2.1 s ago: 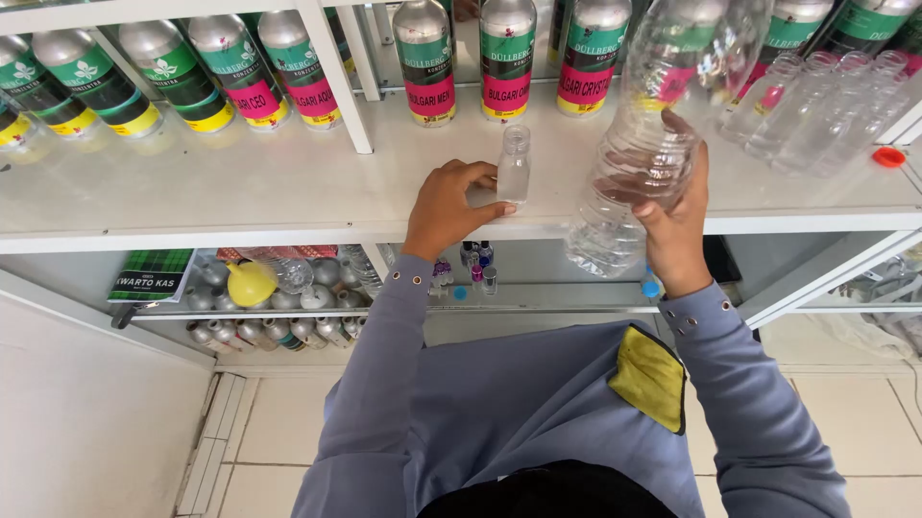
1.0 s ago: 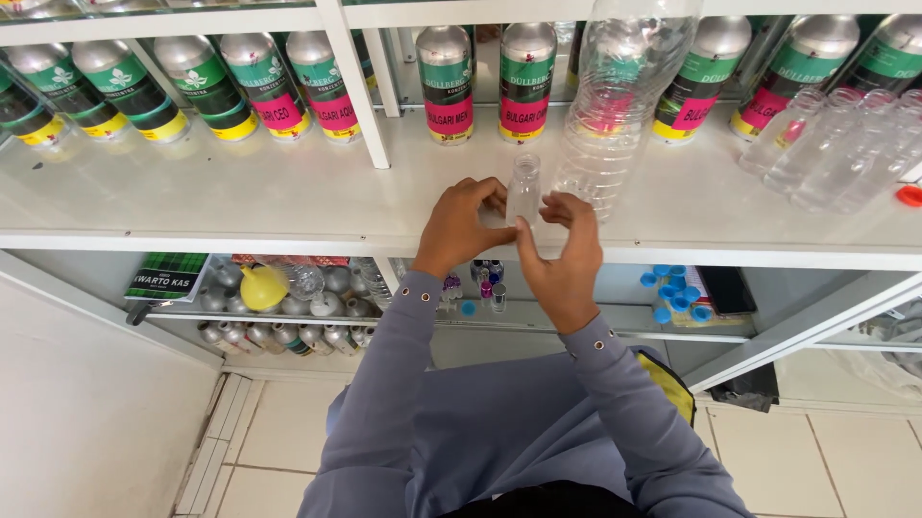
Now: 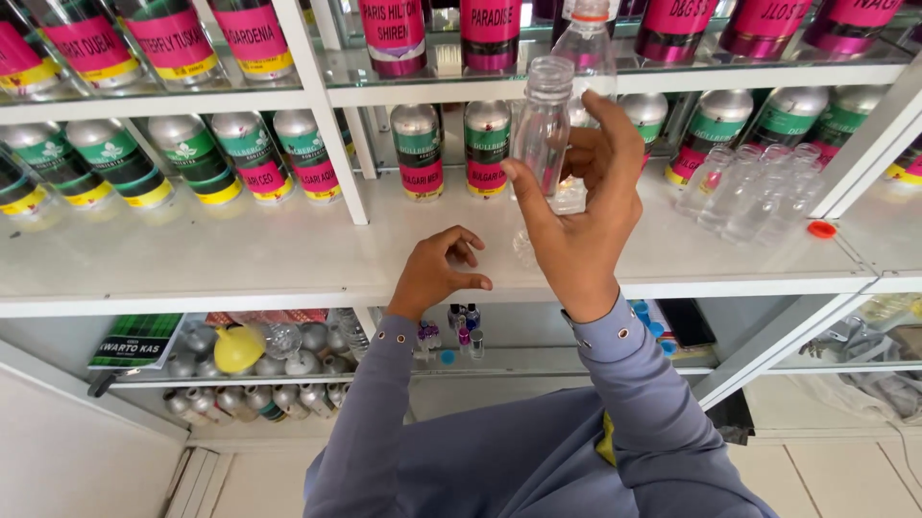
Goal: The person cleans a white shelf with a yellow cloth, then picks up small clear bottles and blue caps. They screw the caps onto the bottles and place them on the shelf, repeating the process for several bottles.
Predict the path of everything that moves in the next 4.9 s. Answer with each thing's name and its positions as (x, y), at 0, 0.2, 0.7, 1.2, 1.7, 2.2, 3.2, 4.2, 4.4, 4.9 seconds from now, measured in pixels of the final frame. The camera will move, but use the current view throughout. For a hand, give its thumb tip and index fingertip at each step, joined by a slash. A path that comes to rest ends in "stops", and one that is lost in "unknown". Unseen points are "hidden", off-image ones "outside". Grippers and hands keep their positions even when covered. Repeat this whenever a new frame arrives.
small clear bottle: (540, 132) (543, 138) (637, 83) (657, 31) (664, 10) outside (654, 60) (816, 143) (879, 182) (809, 236)
left hand: (492, 288)/(478, 250) (493, 288)/(479, 253) (497, 288)/(482, 257) (500, 284)/(483, 258) stops
right hand: (504, 164)/(585, 109) (509, 171)/(582, 126) (598, 117)/(670, 74) (645, 66)/outside (660, 52)/outside (676, 45)/outside (636, 87)/(690, 37) (773, 166)/(860, 121) (835, 203)/(903, 178) (780, 241)/(836, 228)

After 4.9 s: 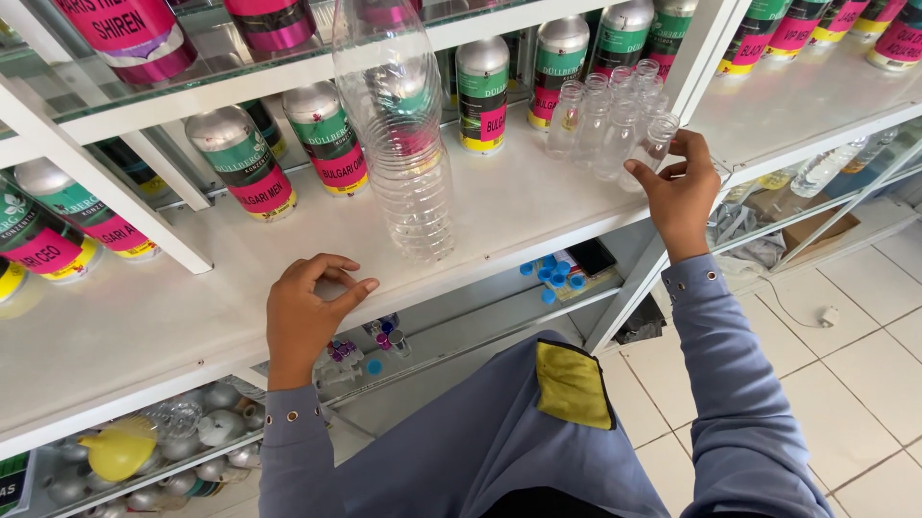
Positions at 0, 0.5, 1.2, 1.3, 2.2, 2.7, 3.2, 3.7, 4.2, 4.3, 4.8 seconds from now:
large clear plastic bottle: (398, 127) (398, 127) (398, 127) (398, 127) (409, 242) (396, 200) (381, 171) (385, 158) (384, 150) (380, 152) (394, 150)
yellow cloth with black trim: (572, 384) (572, 384) (572, 384) (572, 384) (550, 370) (586, 361) (570, 167) (517, 207) (528, 190) (524, 187) (536, 203)
left hand: (374, 285)/(353, 270) (373, 282)/(352, 269) (377, 280)/(334, 238) (391, 273)/(318, 210) (434, 248)/(399, 226) (434, 250)/(361, 193) (427, 246)/(354, 188) (431, 250)/(364, 192) (429, 252)/(365, 193) stops
right hand: (627, 164)/(668, 140) (616, 166)/(668, 135) (513, 193)/(516, 206) (506, 192)/(510, 205) (523, 374)/(535, 345) (580, 353)/(570, 348) (526, 235)/(539, 174) (474, 222)/(494, 168) (499, 208)/(495, 166) (490, 204)/(489, 162) (491, 226)/(490, 177)

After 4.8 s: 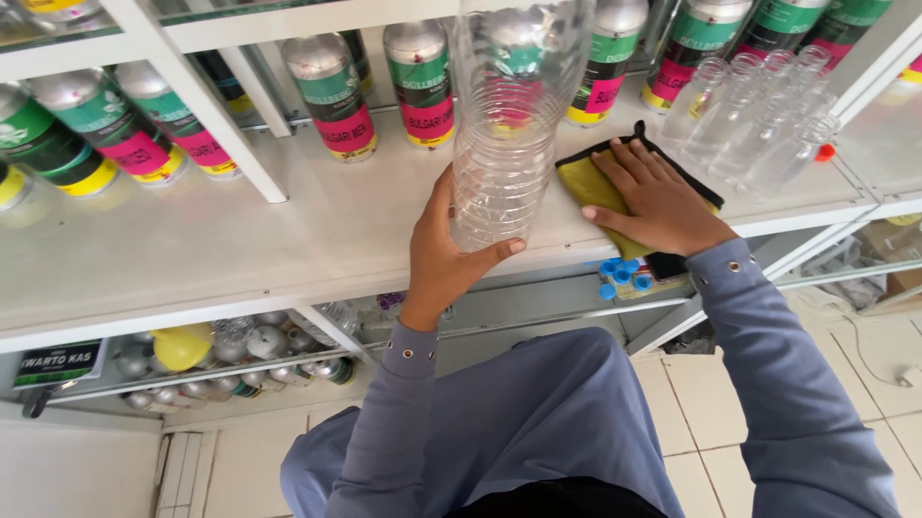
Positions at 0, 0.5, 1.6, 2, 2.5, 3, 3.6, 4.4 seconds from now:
large clear plastic bottle: (514, 112) (161, 298) outside outside outside outside outside outside
yellow cloth with black trim: (631, 191) (369, 232) (397, 243) (174, 259) (19, 262) (27, 339) (271, 270) (495, 257)
left hand: (525, 240)/(468, 155) (358, 402)/(264, 329) (277, 425)/(167, 387) outside outside unknown
right hand: (589, 213)/(598, 157) (332, 270)/(329, 206) (386, 281)/(363, 219) (126, 331)/(129, 230) outside outside (248, 315)/(218, 268) (461, 289)/(453, 229)

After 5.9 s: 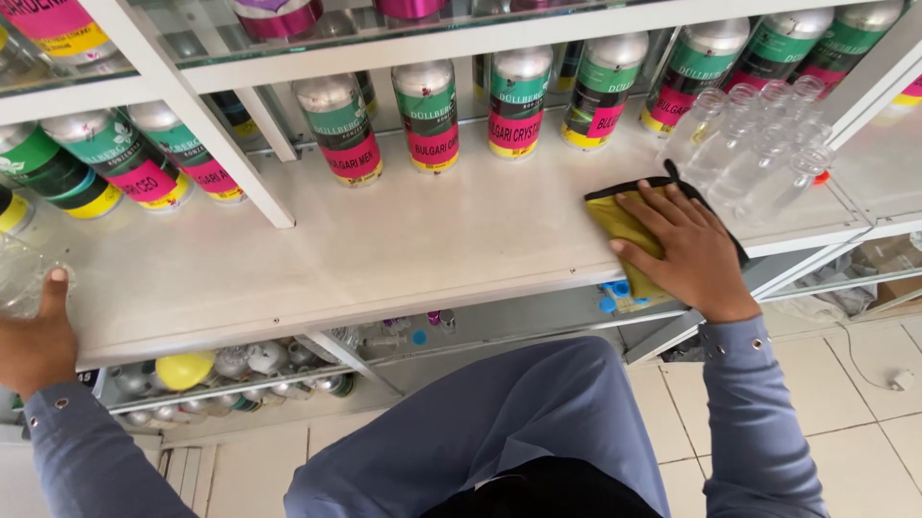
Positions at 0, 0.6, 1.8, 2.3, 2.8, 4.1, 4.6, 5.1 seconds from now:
large clear plastic bottle: (22, 273) outside stops
yellow cloth with black trim: (660, 233) (374, 278) (577, 213) (590, 247) (179, 290) (398, 242) (625, 221) (589, 341)
left hand: (62, 297)/(22, 308) (75, 308)/outside (88, 319)/outside (164, 396)/(76, 420) (326, 481)/(291, 468) (296, 464)/(287, 463) (298, 452)/(290, 447) (412, 448)/(408, 432)
right hand: (612, 246)/(619, 197) (338, 318)/(328, 258) (531, 244)/(535, 189) (545, 268)/(549, 213) (131, 356)/(122, 281) (355, 279)/(359, 219) (577, 230)/(588, 186) (592, 344)/(587, 336)

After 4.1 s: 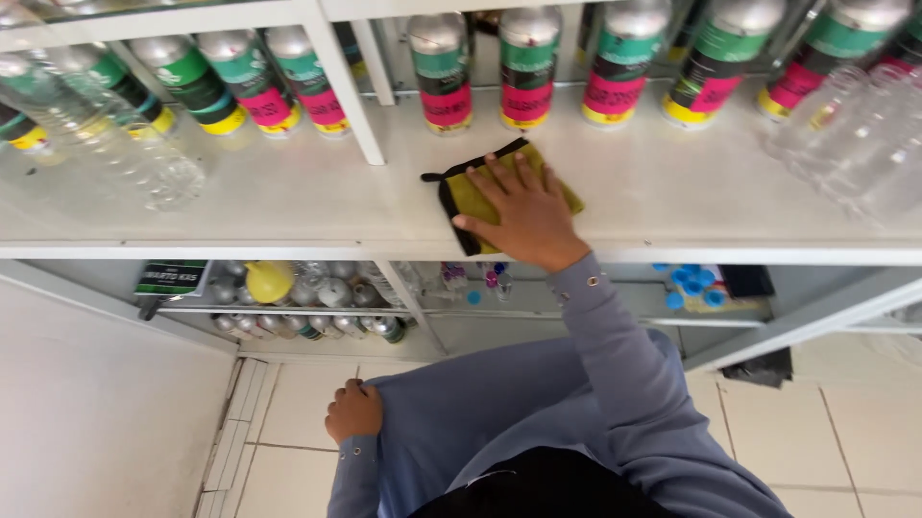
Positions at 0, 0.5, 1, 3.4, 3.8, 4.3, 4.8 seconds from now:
yellow cloth with black trim: (504, 194) (753, 204) (677, 328) (268, 154) (264, 172) stops
left hand: (365, 386)/(358, 384) (369, 376)/(362, 371) (476, 393)/(473, 379) (303, 139)/(279, 117) (321, 213)/(288, 193) (400, 389)/(376, 371) (403, 375)/(383, 362)
right hand: (459, 222)/(471, 167) (694, 210)/(716, 165) (680, 333)/(675, 326) (634, 383)/(629, 373) (623, 401)/(618, 385) (617, 390)/(612, 376) (648, 339)/(657, 323)

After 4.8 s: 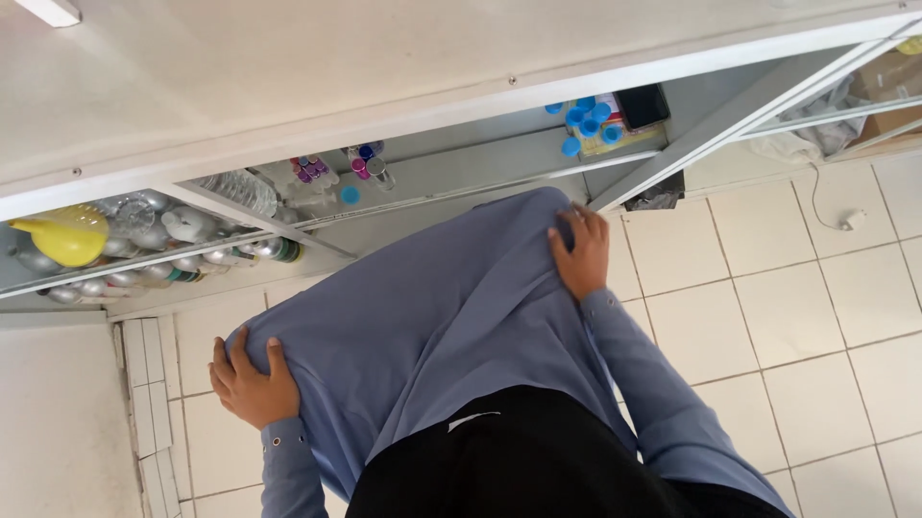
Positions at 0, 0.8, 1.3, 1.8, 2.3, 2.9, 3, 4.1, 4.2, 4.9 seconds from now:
bunch of blue caps: (586, 122) hidden hidden hidden hidden (461, 161) (472, 150) stops
blue bottle cap: hidden hidden hidden hidden hidden hidden hidden (535, 144) (548, 140) outside
right hand: (549, 233)/(557, 214) (543, 147)/(556, 133) (534, 143)/(542, 132) (522, 116)/(529, 93) (490, 129)/(495, 104) (469, 154)/(475, 131) (480, 148)/(486, 130) (536, 157)/(537, 148) (544, 156)/(548, 144) (466, 16)/outside

